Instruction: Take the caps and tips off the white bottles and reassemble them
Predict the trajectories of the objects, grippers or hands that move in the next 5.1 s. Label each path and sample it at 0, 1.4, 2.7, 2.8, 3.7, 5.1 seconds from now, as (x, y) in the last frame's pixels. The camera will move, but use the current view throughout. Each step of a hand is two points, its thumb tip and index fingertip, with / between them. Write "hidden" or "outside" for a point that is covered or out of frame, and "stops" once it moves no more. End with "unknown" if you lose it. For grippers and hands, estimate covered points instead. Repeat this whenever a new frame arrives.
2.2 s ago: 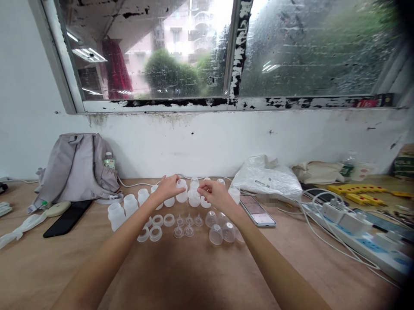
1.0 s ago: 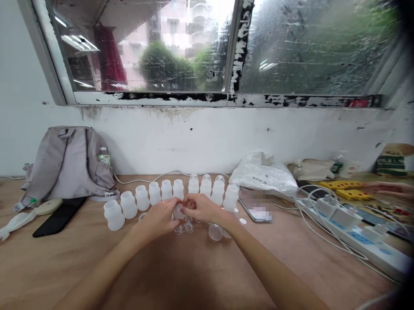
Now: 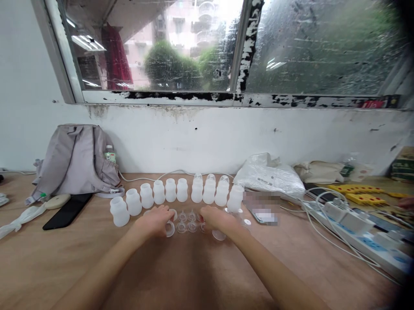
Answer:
white bottle body: (197, 192) (196, 192) (143, 253) (152, 256) (188, 212) (186, 227)
clear dome cap: (198, 177) (198, 177) (276, 245) (253, 250) (227, 249) (227, 249)
white screw ring: (198, 183) (197, 182) (152, 242) (161, 246) (197, 201) (204, 189)
clear bottle nipple: hidden hidden (159, 241) (169, 245) (204, 197) (209, 184)
left hand: (165, 236)/(172, 223) (165, 229)/(171, 214) (148, 256)/(148, 239) (155, 259)/(154, 241) (196, 221)/(195, 215) (182, 231)/(192, 213)
right hand: (208, 229)/(205, 227) (197, 182)/(197, 173) (266, 246)/(260, 230) (259, 253)/(252, 235) (187, 198)/(196, 202) (211, 181)/(207, 181)

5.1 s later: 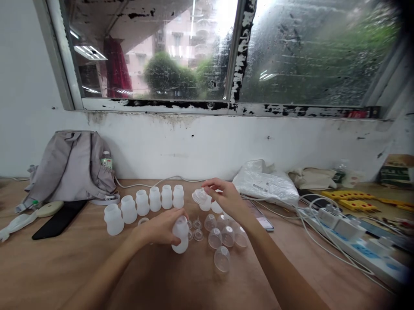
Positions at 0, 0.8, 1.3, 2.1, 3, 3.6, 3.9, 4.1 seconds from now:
white bottle body: (180, 235) (190, 198) stops
white screw ring: (199, 196) (211, 201) (209, 202) (153, 257) (120, 247) (127, 237) stops
clear bottle nipple: (203, 191) (215, 194) (213, 195) (157, 252) (179, 253) stops
left hand: (177, 240)/(187, 221) (190, 202)/(193, 187) (189, 207)/(196, 178) (158, 269)/(162, 256) (124, 250)/(125, 234) (129, 240)/(136, 223) (158, 220)/(164, 206) (183, 210)/(184, 199)
right hand: (205, 188)/(201, 188) (213, 190)/(209, 192) (212, 191)/(207, 193) (163, 256)/(160, 253) (187, 254)/(179, 248) (183, 243)/(177, 238) (188, 211)/(185, 208) (206, 192)/(205, 181)

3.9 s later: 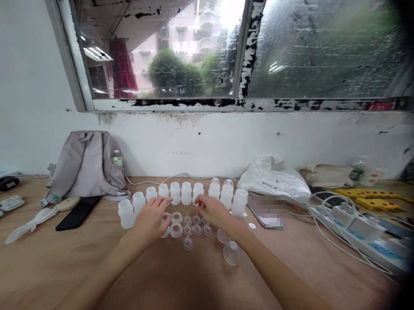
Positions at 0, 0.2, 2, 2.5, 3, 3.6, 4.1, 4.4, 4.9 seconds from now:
white bottle body: (214, 192) (213, 197) (199, 244) (195, 219) (197, 218) (200, 229) (186, 237) (193, 241) (189, 216)
clear dome cap: (215, 182) (214, 183) (213, 206) (224, 210) (247, 251) (244, 256) stops
white screw ring: (215, 187) (213, 188) (212, 214) (203, 214) (203, 213) (212, 217) (204, 206) (215, 211) (200, 212)
clear bottle nipple: hidden hidden hidden (208, 209) (209, 210) (217, 210) (209, 199) (221, 204) (206, 209)
left hand: (169, 215)/(174, 202) (193, 206)/(193, 196) (206, 208)/(222, 231) (205, 227)/(196, 211) (195, 227)/(196, 212) (219, 240)/(217, 232) (194, 215)/(210, 232) (196, 232)/(215, 243) (190, 227)/(186, 217)
right hand: (198, 207)/(195, 204) (214, 189)/(213, 178) (209, 192)/(209, 206) (226, 203)/(227, 207) (240, 242)/(244, 243) (210, 208)/(211, 214) (201, 198)/(199, 202) (199, 198)/(196, 192) (204, 195)/(208, 207)

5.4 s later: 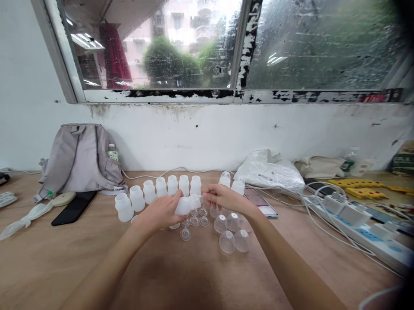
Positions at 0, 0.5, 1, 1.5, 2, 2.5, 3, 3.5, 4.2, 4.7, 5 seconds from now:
white bottle body: (186, 206) (176, 198) (185, 199) (207, 191) stops
white screw ring: (199, 201) (201, 236) (200, 237) (200, 237) (200, 237) (187, 219) (184, 223) (181, 228) (137, 240) (133, 237) (135, 235)
clear bottle nipple: (204, 199) (201, 229) (200, 234) (200, 234) (200, 234) (191, 216) (190, 220) (189, 223) (197, 227) (198, 231) (197, 232)
left hand: (186, 217)/(183, 201) (182, 210)/(177, 190) (190, 212)/(185, 184) (184, 205)/(182, 191) (184, 209)/(183, 195) (196, 232)/(189, 216) (191, 231)/(187, 223) (185, 241)/(181, 228) (139, 245)/(137, 238) (135, 240)/(133, 232) (136, 237)/(135, 228)
right hand: (203, 196)/(206, 202) (207, 227)/(203, 228) (195, 198)/(194, 199) (212, 186)/(210, 185) (201, 199)/(202, 199) (197, 224)/(193, 216) (193, 224)/(187, 222) (195, 229)/(185, 229) (200, 229)/(196, 224) (202, 233)/(195, 228) (201, 233)/(194, 229)

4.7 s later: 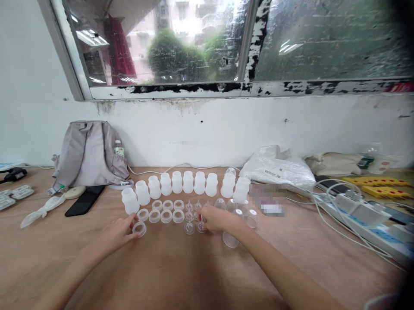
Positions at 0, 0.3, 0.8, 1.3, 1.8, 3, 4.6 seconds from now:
white bottle body: (228, 187) (228, 187) (228, 187) (226, 189) (206, 196) (206, 236) (198, 198)
clear dome cap: (231, 173) (231, 173) (230, 174) (228, 175) (212, 183) (230, 185) hidden
white screw ring: (230, 178) (230, 178) (228, 179) (227, 181) (209, 188) (218, 211) (209, 189)
clear bottle nipple: hidden hidden hidden hidden hidden (225, 204) (214, 183)
left hand: (141, 232)/(139, 224) (142, 229)/(141, 221) (143, 221)/(142, 213) (175, 222)/(178, 215) (218, 198)/(206, 182) (223, 210)/(225, 224) (208, 205)/(198, 197)
right hand: (206, 228)/(199, 223) (205, 228)/(198, 223) (221, 172)/(219, 167) (226, 177)/(229, 172) (213, 176)/(214, 178) (231, 171)/(231, 183) (201, 181)/(211, 191)

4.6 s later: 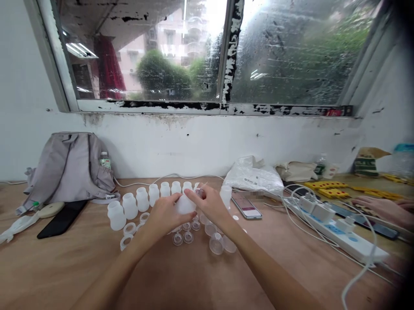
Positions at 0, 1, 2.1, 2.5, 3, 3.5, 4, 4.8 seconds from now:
white bottle body: (184, 206) (175, 219) (173, 211) (165, 200) (183, 208) (210, 191) (209, 196) (207, 196)
white screw ring: (194, 197) (190, 199) (191, 196) (190, 244) (187, 250) (188, 250) (189, 251) (186, 206)
clear bottle nipple: (199, 192) (195, 193) (196, 191) (190, 238) (187, 247) (188, 245) (189, 246) (186, 202)
left hand: (194, 213)/(186, 206) (184, 203)/(189, 222) (179, 213)/(176, 205) (173, 209)/(168, 196) (191, 214)/(184, 197) (192, 248)/(191, 237) (186, 247)/(190, 247) (183, 204)/(185, 206)
right hand: (188, 191)/(196, 200) (199, 190)/(190, 182) (198, 191)/(199, 193) (196, 234)/(192, 239) (193, 201)/(191, 195) (215, 186)/(214, 187) (214, 192)/(211, 189) (185, 212)/(180, 204)

